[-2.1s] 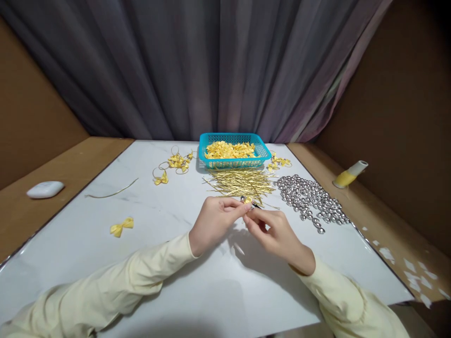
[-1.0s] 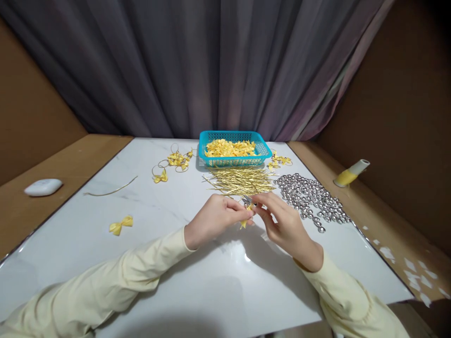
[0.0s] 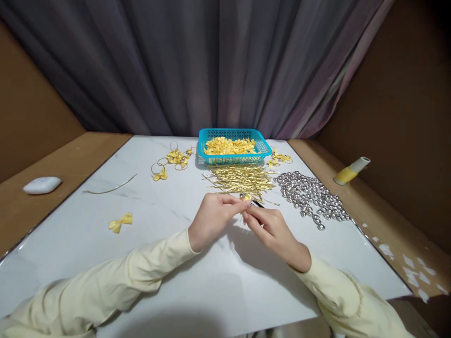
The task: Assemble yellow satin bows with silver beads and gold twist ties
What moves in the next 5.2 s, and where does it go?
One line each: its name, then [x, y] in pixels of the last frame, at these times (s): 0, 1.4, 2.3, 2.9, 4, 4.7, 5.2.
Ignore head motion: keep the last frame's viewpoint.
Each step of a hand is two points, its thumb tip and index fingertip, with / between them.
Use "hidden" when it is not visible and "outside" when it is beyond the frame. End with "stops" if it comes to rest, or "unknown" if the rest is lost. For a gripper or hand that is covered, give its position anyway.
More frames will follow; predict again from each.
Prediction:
yellow satin bow with silver bead and gold loop: [247, 199] [246, 200] [251, 198] [250, 197] [251, 198] [253, 211] [253, 208]
left hand: [251, 200]/[252, 211] [250, 199]/[251, 209] [251, 205]/[252, 210] [250, 205]/[251, 210] [253, 204]/[251, 212] [255, 214]/[258, 221] [255, 206]/[257, 214]
right hand: [247, 215]/[248, 227] [249, 218]/[247, 227] [251, 217]/[243, 219] [251, 218]/[245, 224] [263, 209]/[260, 212] [258, 205]/[260, 211] [263, 204]/[259, 206]

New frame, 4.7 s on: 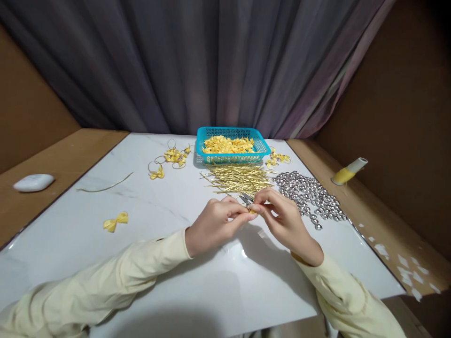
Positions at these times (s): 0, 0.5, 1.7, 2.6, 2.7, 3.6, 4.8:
yellow satin bow with silver bead and gold loop: [251, 211] [250, 209] [246, 201] [248, 202] [248, 203] [245, 218] [248, 218]
left hand: [252, 215]/[255, 221] [253, 207]/[255, 214] [247, 205]/[249, 212] [246, 207]/[248, 213] [247, 209]/[248, 219] [245, 220]/[243, 232] [252, 224]/[249, 228]
right hand: [256, 206]/[257, 212] [260, 205]/[256, 207] [249, 220]/[240, 223] [249, 213]/[246, 217] [247, 216]/[250, 224] [253, 208]/[262, 223] [255, 208]/[264, 224]

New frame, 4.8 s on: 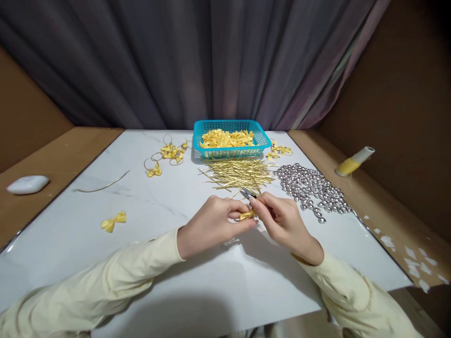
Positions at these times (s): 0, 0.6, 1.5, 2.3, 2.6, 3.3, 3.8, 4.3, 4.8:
yellow satin bow with silver bead and gold loop: [247, 215] [253, 213] [253, 218] [255, 243] [255, 250] [262, 250] [263, 247] [262, 243] [259, 241]
black thread snips: [250, 195] [250, 195] [258, 202] [250, 194] [250, 194] [252, 194] [254, 193] stops
left hand: [251, 221]/[249, 225] [251, 218]/[247, 230] [254, 227]/[247, 234] [259, 250]/[260, 258] [260, 253]/[262, 260] [269, 256]/[270, 269] [269, 262]/[264, 265] [268, 259]/[265, 263] [262, 247]/[266, 258]
right hand: [254, 205]/[264, 221] [257, 205]/[266, 220] [268, 189]/[262, 202] [257, 202]/[261, 219] [255, 207]/[261, 224] [261, 206]/[266, 223] [266, 204]/[270, 223] [268, 205]/[271, 223] [270, 205]/[273, 222]

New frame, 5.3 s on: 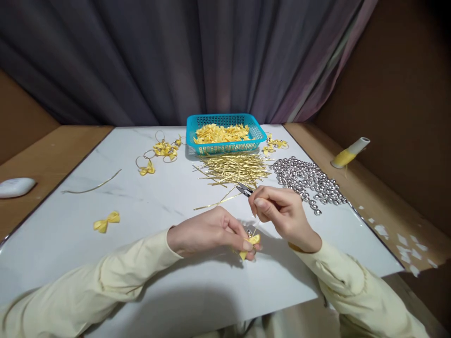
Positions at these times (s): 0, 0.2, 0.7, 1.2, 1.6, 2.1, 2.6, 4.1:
yellow satin bow with silver bead and gold loop: [250, 243] [245, 235] [234, 224] [215, 217] [213, 219] [219, 217] [221, 216] [217, 222]
black thread snips: [246, 191] [246, 192] [247, 194] [248, 194] [256, 189] [277, 194] [241, 211] [233, 214]
left hand: [257, 250]/[258, 260] [249, 235]/[252, 245] [237, 220]/[242, 218] [225, 210]/[227, 214] [219, 207]/[222, 214] [219, 207]/[224, 213] [222, 210]/[226, 209] [222, 212]/[228, 212]
right hand: [257, 201]/[264, 219] [259, 186]/[257, 200] [220, 177]/[228, 191] [249, 198]/[257, 199] [267, 195]/[264, 199] [271, 203]/[268, 197] [240, 215]/[247, 220] [228, 218]/[237, 227]

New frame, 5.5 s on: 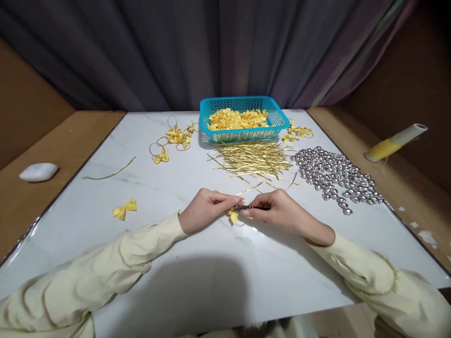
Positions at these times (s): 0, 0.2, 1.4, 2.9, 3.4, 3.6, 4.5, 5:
yellow satin bow with silver bead and gold loop: [233, 215] [232, 217] [236, 196] [233, 191] [233, 193] [234, 194] [242, 193] [240, 193]
left hand: [239, 202]/[243, 202] [240, 202]/[244, 203] [230, 188]/[234, 190] [234, 177]/[236, 188] [233, 186]/[236, 192] [234, 191]/[236, 192] [242, 191]/[243, 189] [244, 194]/[244, 194]
right hand: [244, 213]/[249, 219] [244, 215]/[247, 221] [258, 204]/[264, 210] [240, 196]/[242, 200] [238, 195]/[243, 197] [239, 195]/[241, 196] [242, 188]/[238, 190] [245, 188]/[246, 187]

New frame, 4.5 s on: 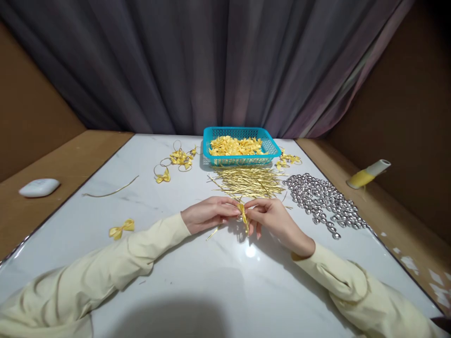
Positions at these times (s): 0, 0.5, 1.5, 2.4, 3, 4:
right hand: [243, 211]/[240, 212] [245, 211]/[247, 210] [253, 214]/[250, 215] [256, 205]/[256, 213] [255, 205]/[259, 204] [258, 231]/[263, 220]

